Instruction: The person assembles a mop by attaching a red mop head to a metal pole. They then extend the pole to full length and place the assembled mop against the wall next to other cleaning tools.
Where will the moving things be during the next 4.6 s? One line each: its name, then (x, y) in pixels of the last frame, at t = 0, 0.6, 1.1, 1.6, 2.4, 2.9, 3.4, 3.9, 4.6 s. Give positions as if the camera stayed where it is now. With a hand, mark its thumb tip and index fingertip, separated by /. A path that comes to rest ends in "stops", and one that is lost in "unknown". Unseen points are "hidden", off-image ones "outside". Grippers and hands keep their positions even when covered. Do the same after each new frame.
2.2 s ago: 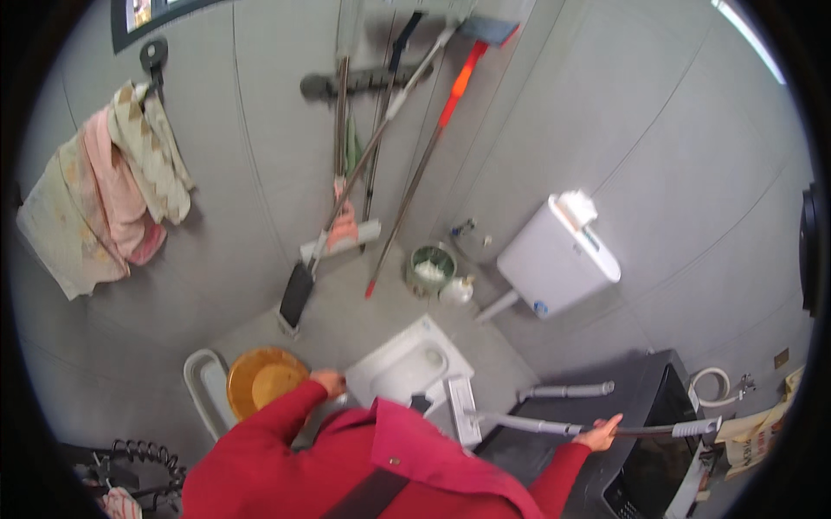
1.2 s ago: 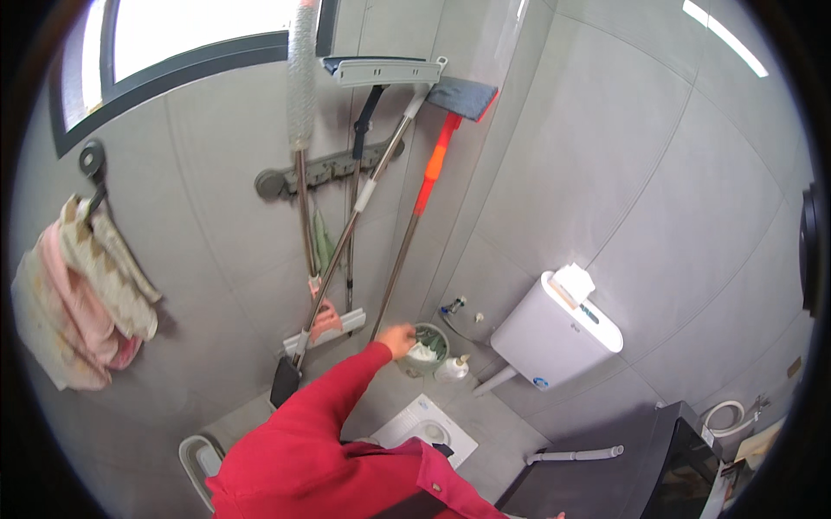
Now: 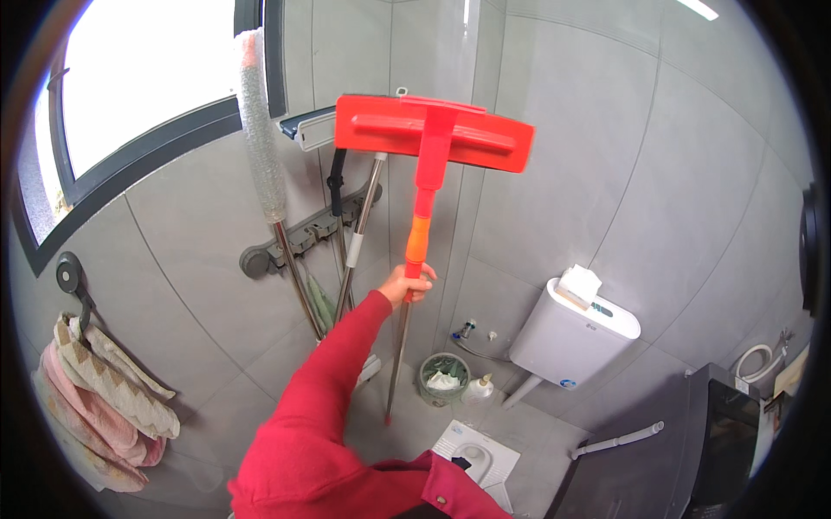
red mop head with grey pad: (435, 134) (549, 186) (645, 289) (661, 339) outside (686, 5) (714, 1) (715, 4) hidden
metal pole with red and orange grip: (409, 298) (468, 351) (494, 411) (497, 432) (620, 246) (607, 243) (629, 241) (635, 239) (654, 171)
left hand: (431, 283)/(432, 277) (498, 341)/(493, 338) (531, 411)/(519, 407) (525, 444)/(516, 439) (703, 114)/(685, 136) (667, 202)/(647, 191) (665, 214)/(661, 199) (668, 222)/(663, 212) (684, 77)/(662, 48)
right hand: outside outside (631, 452)/(649, 431) (705, 373)/(693, 362) (524, 409)/(539, 397) (509, 425)/(506, 441) (530, 404)/(533, 416) (514, 432)/(514, 442) (609, 318)/(611, 325)

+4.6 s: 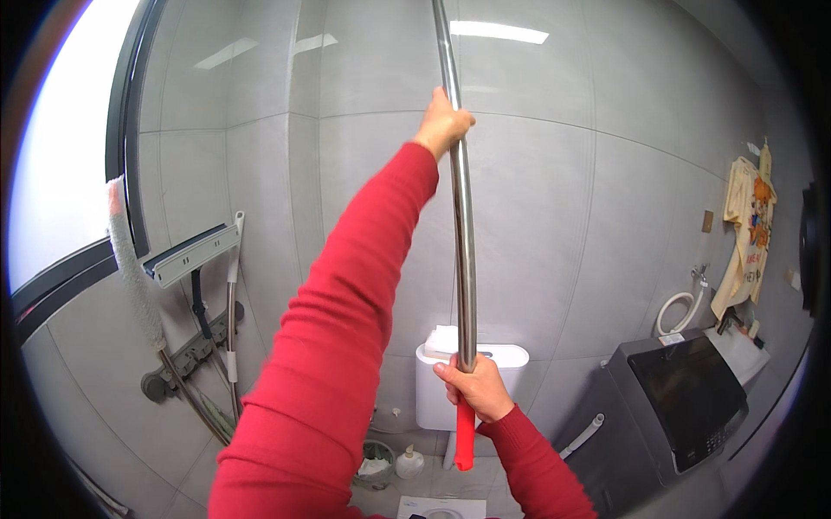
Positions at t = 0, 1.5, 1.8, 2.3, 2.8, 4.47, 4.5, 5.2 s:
red mop head with grey pad: hidden hidden (570, 42) (473, 59) (460, 60) (461, 181) (457, 168) (376, 173)
metal pole with red and orange grip: (464, 221) (550, 214) (537, 284) (479, 305) (478, 312) (456, 359) (452, 348) (399, 348)
left hand: (471, 121)/(449, 103) (551, 163)/(538, 141) (529, 338)/(522, 306) (474, 372)/(457, 340) (476, 357)/(463, 329) (469, 372)/(460, 366) (467, 356)/(457, 350) (408, 347)/(402, 343)
right hand: (442, 367)/(452, 372) (509, 383)/(510, 373) (454, 472)/(453, 474) (439, 509)/(438, 512) (446, 459)/(450, 460) (432, 498)/(439, 507) (428, 489)/(435, 499) (412, 497)/(420, 491)

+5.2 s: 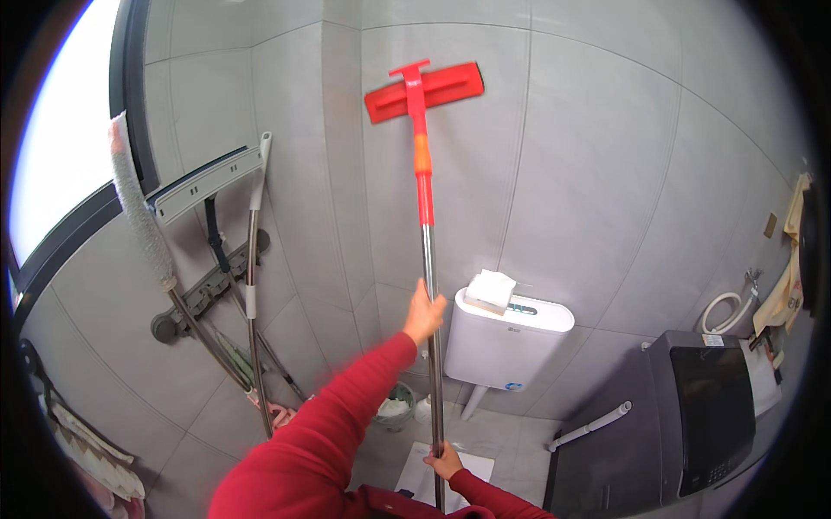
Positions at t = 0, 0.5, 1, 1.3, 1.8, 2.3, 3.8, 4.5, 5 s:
red mop head with grey pad: (421, 91) (364, 91) (331, 132) (279, 139) (292, 149) (301, 156) (436, 95) (443, 68) (487, 79)
metal pole with red and orange grip: (431, 292) (430, 324) (412, 355) (350, 342) (310, 346) (318, 328) (439, 347) (445, 392) (455, 394)
grey and white flat mop: hidden hidden hidden (483, 518) outside (472, 509) outside stops
left hand: (442, 295)/(436, 288) (450, 369)/(460, 367) (429, 402)/(444, 398) (376, 356)/(374, 356) (331, 350)/(327, 343) (331, 330)/(326, 327) (451, 369)/(448, 370) (480, 242)/(498, 219) (511, 253)/(507, 241)
right hand: (421, 457)/(430, 449) (459, 478)/(470, 470) (461, 493)/(472, 485) (489, 506)/(495, 501) outside outside (425, 442)/(449, 409) (418, 460)/(431, 465) (430, 433)/(438, 431)

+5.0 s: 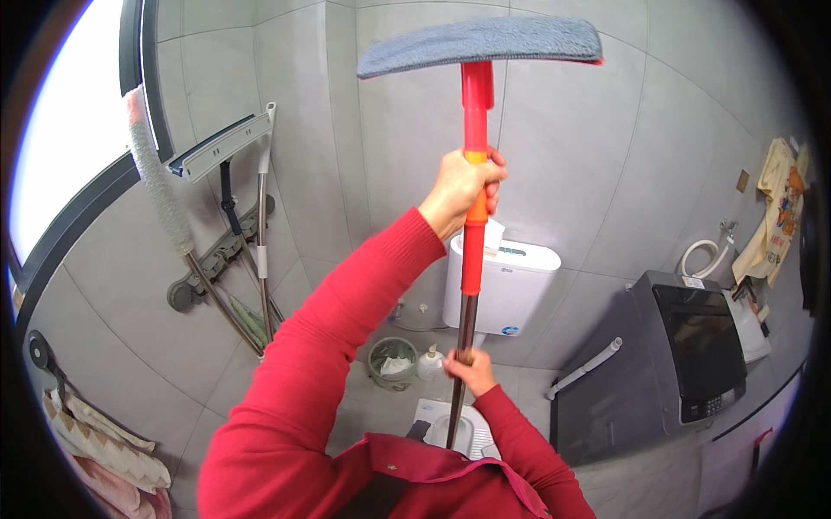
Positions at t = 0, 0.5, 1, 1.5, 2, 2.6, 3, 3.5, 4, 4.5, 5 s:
red mop head with grey pad: (478, 49) (514, 112) (504, 122) (556, 117) (533, 125) (558, 77) (550, 90) (571, 86) (494, 105) (550, 85) (520, 95)
metal pole with red and orange grip: (469, 305) (482, 350) (478, 349) (494, 336) (490, 333) (510, 329) (508, 328) (505, 334) (492, 345) (495, 344) (499, 337)
left hand: (505, 174)/(501, 167) (520, 196)/(564, 176) (529, 201)/(543, 184) (536, 188)/(524, 167) (540, 182)/(543, 167) (549, 194)/(568, 174) (537, 192)/(554, 176) (522, 197)/(542, 169) (509, 214)/(540, 183) (548, 162)/(561, 140) (547, 181)/(536, 151)
right hand: (447, 357)/(452, 356) (479, 343)/(477, 347) (458, 343)/(468, 349) (477, 305)/(483, 317) (473, 316)/(481, 325) (493, 311)/(502, 318) (484, 310)/(494, 320) (481, 316)/(489, 326) (469, 335)/(480, 342) (476, 331)/(487, 339) (477, 316)/(486, 327)

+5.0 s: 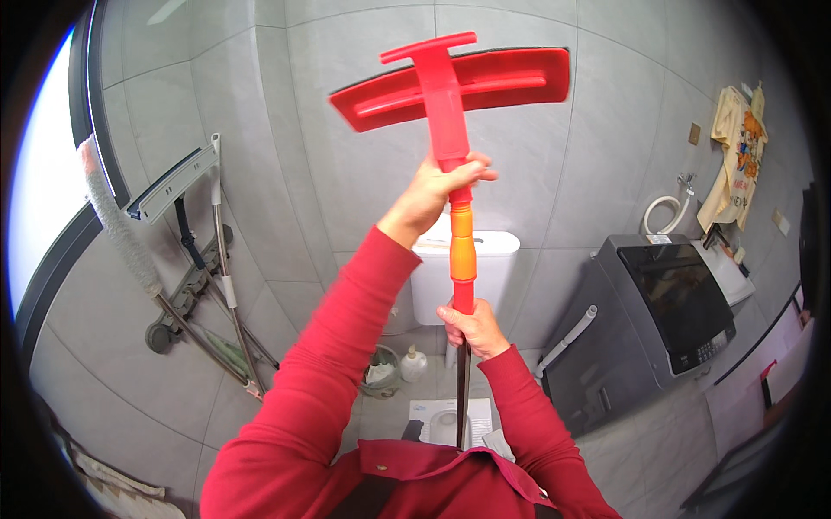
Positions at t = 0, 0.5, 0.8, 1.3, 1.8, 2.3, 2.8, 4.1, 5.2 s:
red mop head with grey pad: (447, 88) (436, 58) (421, 76) (430, 95) (395, 92) (439, 104) (438, 116) (414, 132) (416, 130)
metal pole with red and orange grip: (464, 324) (461, 325) (461, 325) (468, 325) (459, 340) (465, 324) (458, 329) (449, 341) (435, 347)
left hand: (481, 167)/(470, 139) (445, 114)/(430, 116) (444, 141)/(451, 168) (456, 168)/(460, 186) (448, 187)/(449, 204) (470, 163)/(460, 173) (455, 181)/(441, 166) (444, 207)/(458, 187) (426, 206)/(431, 180)
right hand: (440, 308)/(451, 317) (441, 307)/(450, 318) (438, 308)/(446, 319) (445, 308)/(450, 316) (434, 336)/(448, 339) (444, 302)/(450, 311) (435, 313)/(444, 323) (425, 330)/(433, 338) (413, 334)/(421, 342)

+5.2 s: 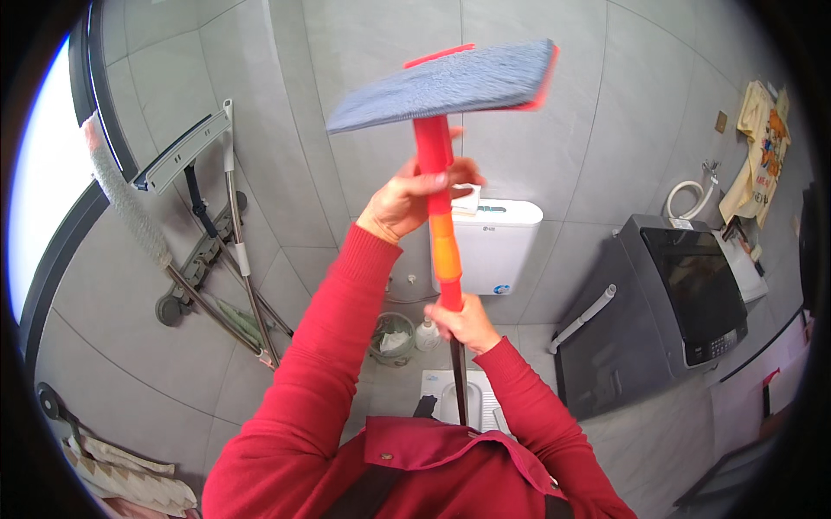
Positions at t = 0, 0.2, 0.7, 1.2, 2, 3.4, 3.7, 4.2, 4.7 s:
red mop head with grey pad: (441, 88) (423, 88) (448, 90) (415, 68) (466, 72) (450, 7) (465, 43) (469, 12) (465, 24)
metal pole with red and orange grip: (454, 319) (462, 312) (456, 316) (453, 321) (457, 319) (472, 293) (472, 287) (470, 302) (469, 303)
left hand: (451, 169)/(456, 142) (469, 163)/(450, 144) (474, 171)/(458, 158) (434, 200)/(473, 166) (482, 213)/(485, 199) (472, 207)/(496, 133) (502, 209)/(471, 137) (491, 218)/(481, 143) (479, 225)/(485, 163)
right hand: (432, 305)/(440, 314) (439, 291)/(446, 297) (433, 296)/(443, 304) (428, 318)/(442, 322) (429, 308)/(441, 312) (442, 282)/(461, 289) (444, 266)/(457, 277) (442, 285)/(461, 294) (444, 292)/(459, 298)

